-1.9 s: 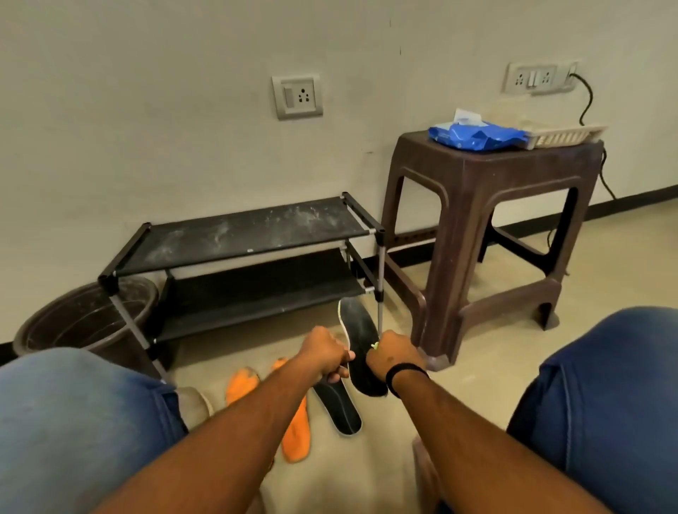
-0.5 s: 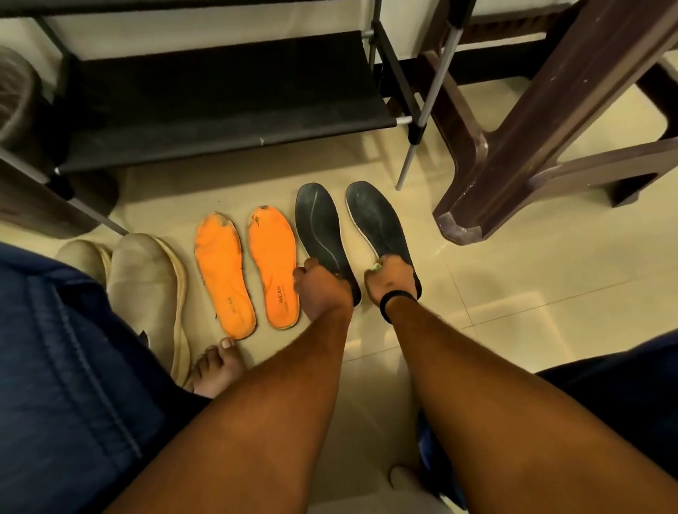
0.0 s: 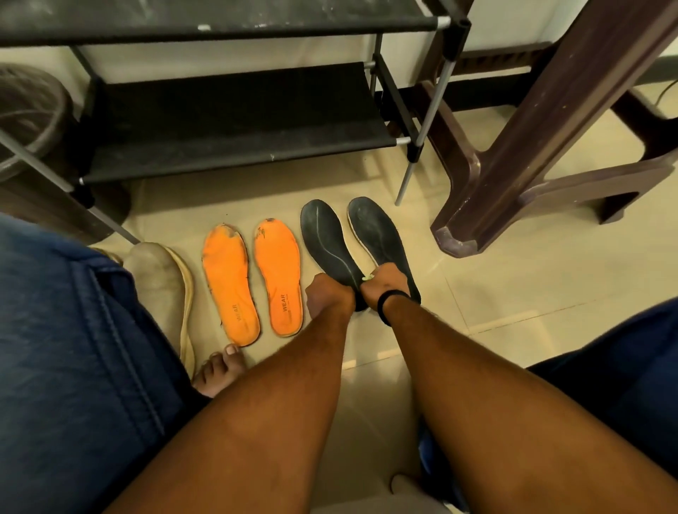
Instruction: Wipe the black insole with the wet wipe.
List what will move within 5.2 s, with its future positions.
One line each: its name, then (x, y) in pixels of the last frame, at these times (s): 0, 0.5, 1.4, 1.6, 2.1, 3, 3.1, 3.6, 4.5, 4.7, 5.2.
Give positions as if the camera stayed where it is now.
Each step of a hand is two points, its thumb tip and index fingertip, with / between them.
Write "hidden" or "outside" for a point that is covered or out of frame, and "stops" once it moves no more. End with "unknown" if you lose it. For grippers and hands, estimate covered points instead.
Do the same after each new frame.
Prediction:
black insole with white line: (333, 252) (299, 262) outside outside outside outside stops
crumpled wet wipe: (368, 278) (373, 229) outside outside outside outside (340, 3) outside (336, 3) outside outside
left hand: (345, 286)/(334, 287) (365, 275)/(358, 217) outside outside (327, 4)/outside (314, 12)/(318, 4) (314, 14)/(317, 3) (314, 14)/(312, 1) stops
right hand: (362, 282)/(371, 281) (376, 237)/(375, 234) outside outside outside outside outside outside outside/(329, 1) outside outside

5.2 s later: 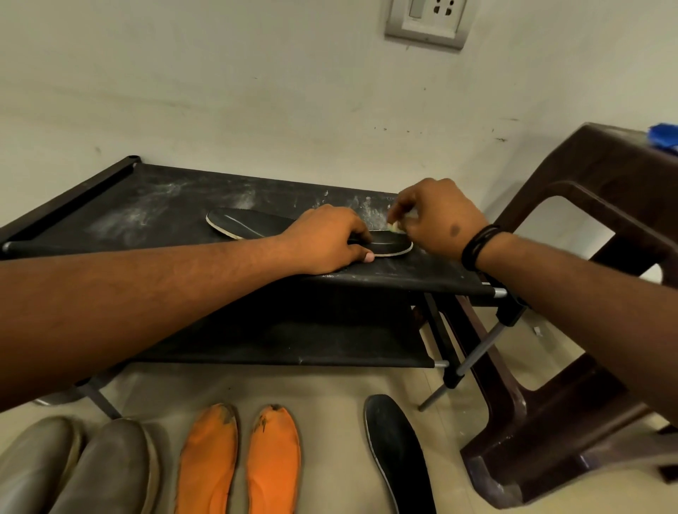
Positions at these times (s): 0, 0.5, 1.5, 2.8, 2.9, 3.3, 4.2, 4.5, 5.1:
black insole with white line: (292, 228) (291, 228) (294, 233) (305, 236) stops
crumpled wet wipe: (397, 226) (393, 226) (377, 247) (395, 241) (373, 247) (391, 238) (376, 249) stops
left hand: (373, 255)/(370, 241) (375, 256)/(363, 228) (351, 257)/(353, 229) stops
right hand: (395, 233)/(386, 234) (392, 225)/(386, 224) (381, 241)/(375, 242) (384, 239)/(377, 238) (371, 245)/(366, 243) (389, 237)/(381, 238) (383, 241)/(376, 243) (368, 247)/(362, 247) (379, 246)/(368, 245)

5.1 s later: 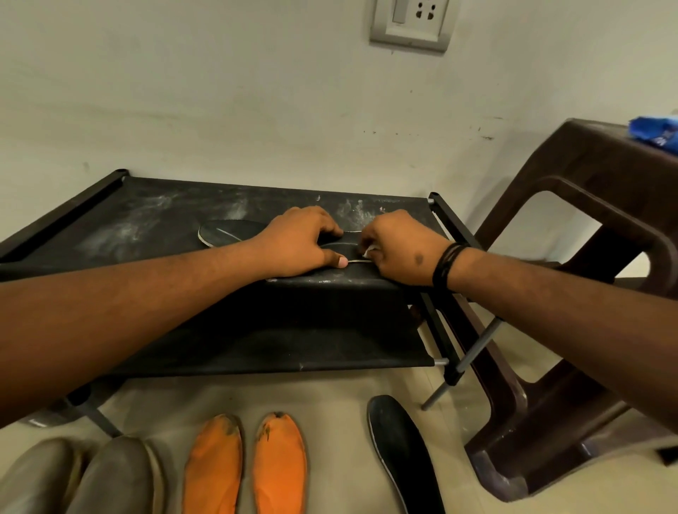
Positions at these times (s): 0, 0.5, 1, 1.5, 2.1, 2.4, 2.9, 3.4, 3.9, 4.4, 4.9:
crumpled wet wipe: (370, 252) (379, 239) (360, 251) (368, 244) (356, 252) (353, 248) (358, 252) (384, 239) (379, 241) (358, 247) (343, 254)
right hand: (374, 248)/(363, 248) (377, 238)/(366, 240) (359, 250)/(355, 249) (363, 247)/(358, 247) (356, 249)/(353, 248) (351, 248)/(348, 246) (352, 254)/(347, 254) (388, 232)/(386, 234) (378, 239)/(383, 245) (362, 246)/(362, 248) (352, 248)/(352, 252)

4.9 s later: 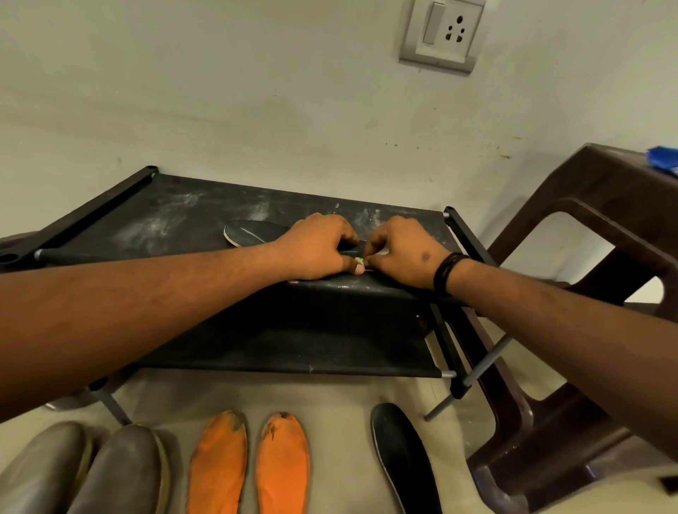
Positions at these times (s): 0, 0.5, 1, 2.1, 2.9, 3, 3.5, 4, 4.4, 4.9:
crumpled wet wipe: (361, 261) (383, 251) (361, 258) (370, 246) (396, 256) (383, 255) (405, 257) (403, 257) (402, 257) (371, 254)
left hand: (364, 269)/(357, 244) (361, 267)/(345, 244) (359, 268)/(347, 237) (360, 268)/(348, 237) (359, 268)/(349, 237) (359, 268)/(349, 237) (360, 267)/(350, 239) (366, 272)/(339, 252) (360, 270)/(347, 241) (361, 269)/(343, 246)
right hand: (371, 256)/(370, 259) (386, 249)/(384, 251) (371, 249)/(368, 250) (369, 245)/(367, 248) (399, 249)/(400, 255) (383, 248)/(384, 254) (410, 251)/(413, 258) (359, 243)/(359, 250) (407, 249)/(410, 254) (377, 246)/(379, 252)

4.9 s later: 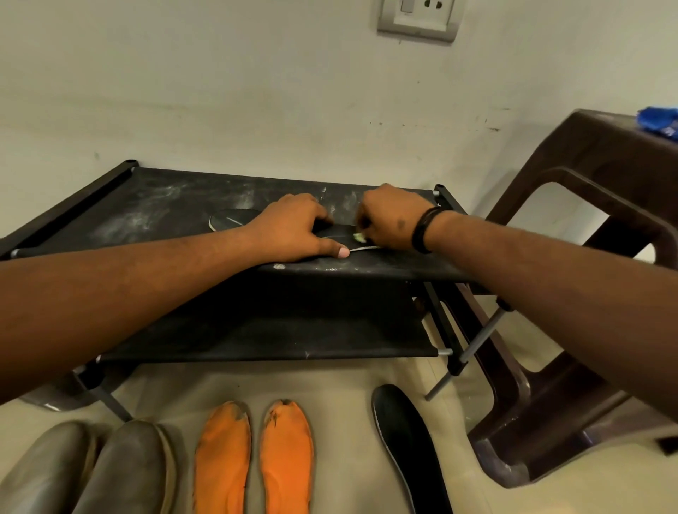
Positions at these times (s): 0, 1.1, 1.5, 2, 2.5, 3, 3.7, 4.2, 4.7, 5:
black insole with white line: (316, 231) (318, 230) (317, 231) (317, 231) (320, 231) (330, 238) (354, 109) (371, 223) (354, 228) (338, 227)
crumpled wet wipe: (360, 236) (380, 230) (367, 227) (390, 248) (389, 234) (391, 212) (410, 161) (402, 205) (377, 220) (345, 238)
left hand: (349, 252)/(332, 230) (349, 250)/(337, 223) (348, 250)/(334, 224) (348, 253)/(336, 226) (348, 252)/(341, 217) (360, 238)/(360, 206) (319, 109)/(317, 117) (321, 192)/(307, 192) (350, 248)/(326, 230) (351, 249)/(329, 226)
right hand: (365, 228)/(368, 235) (383, 225)/(383, 230) (368, 225)/(371, 226) (394, 242)/(395, 245) (386, 232)/(388, 236) (376, 190)/(375, 197) (395, 139)/(395, 137) (400, 193)/(400, 191) (378, 211)/(369, 209) (353, 228)/(344, 230)

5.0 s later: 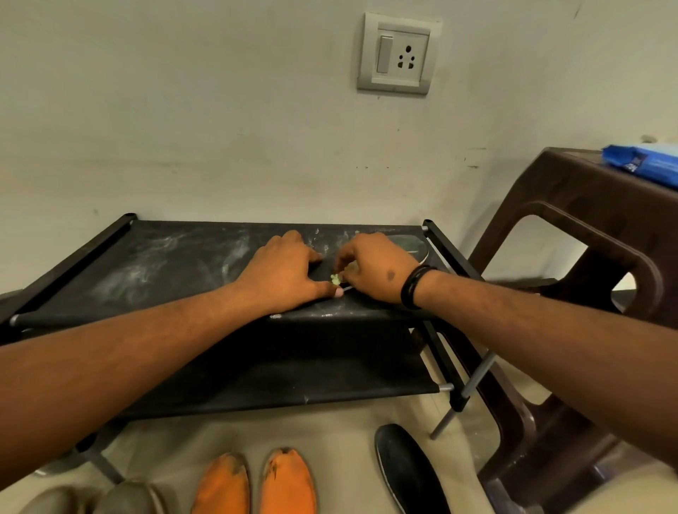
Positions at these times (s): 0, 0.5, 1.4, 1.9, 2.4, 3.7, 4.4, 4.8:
black insole with white line: (331, 269) (336, 272) (334, 272) (321, 271) (317, 273) (329, 271) (318, 273) (332, 273)
crumpled wet wipe: (338, 279) (353, 264) (352, 263) (320, 285) hidden (342, 263) (349, 269) (353, 272)
left hand: (343, 290)/(321, 267) (341, 295)/(317, 276) (331, 292)/(313, 275) (331, 292)/(308, 282) (331, 294)/(304, 286) (331, 293)/(311, 280) (331, 293)/(306, 281) (331, 293)/(314, 270)
right hand: (345, 269)/(336, 272) (353, 260)/(351, 259) (348, 263)/(346, 264) (334, 272)/(333, 274) (329, 281)/(325, 282) (335, 265)/(331, 266) (330, 281)/(328, 283) (349, 270)/(345, 272)

